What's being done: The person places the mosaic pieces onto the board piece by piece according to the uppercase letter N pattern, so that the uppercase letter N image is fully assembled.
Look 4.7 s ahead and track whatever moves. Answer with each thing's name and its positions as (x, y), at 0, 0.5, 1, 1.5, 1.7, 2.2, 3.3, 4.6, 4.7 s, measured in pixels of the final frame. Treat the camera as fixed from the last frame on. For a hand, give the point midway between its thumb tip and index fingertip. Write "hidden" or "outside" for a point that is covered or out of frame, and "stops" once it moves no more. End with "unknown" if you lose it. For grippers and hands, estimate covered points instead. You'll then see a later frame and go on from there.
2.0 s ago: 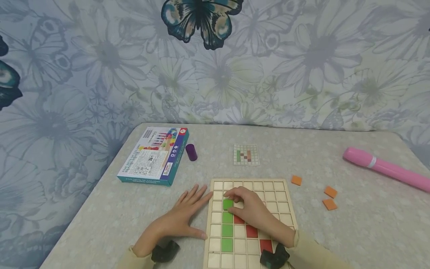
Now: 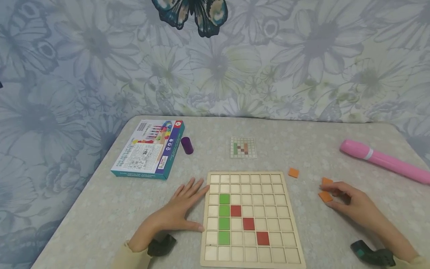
orange square tile: (325, 197) (325, 194) (293, 190) (265, 215) (263, 220) (260, 224) stops
orange square tile: (327, 182) (327, 182) (327, 182) (327, 182) (327, 182) (327, 182) (328, 183) (260, 209) (260, 210)
right hand: (318, 194) (317, 190) (286, 188) (256, 214) (253, 219) (252, 221) (319, 178) (251, 209) (251, 209)

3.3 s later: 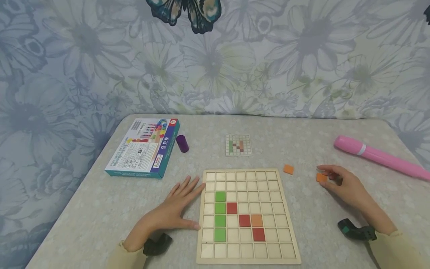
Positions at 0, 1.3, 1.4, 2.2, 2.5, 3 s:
orange square tile: (322, 179) (256, 206) stops
right hand: (313, 175) (246, 206) (246, 207) (282, 168) (283, 166) unknown

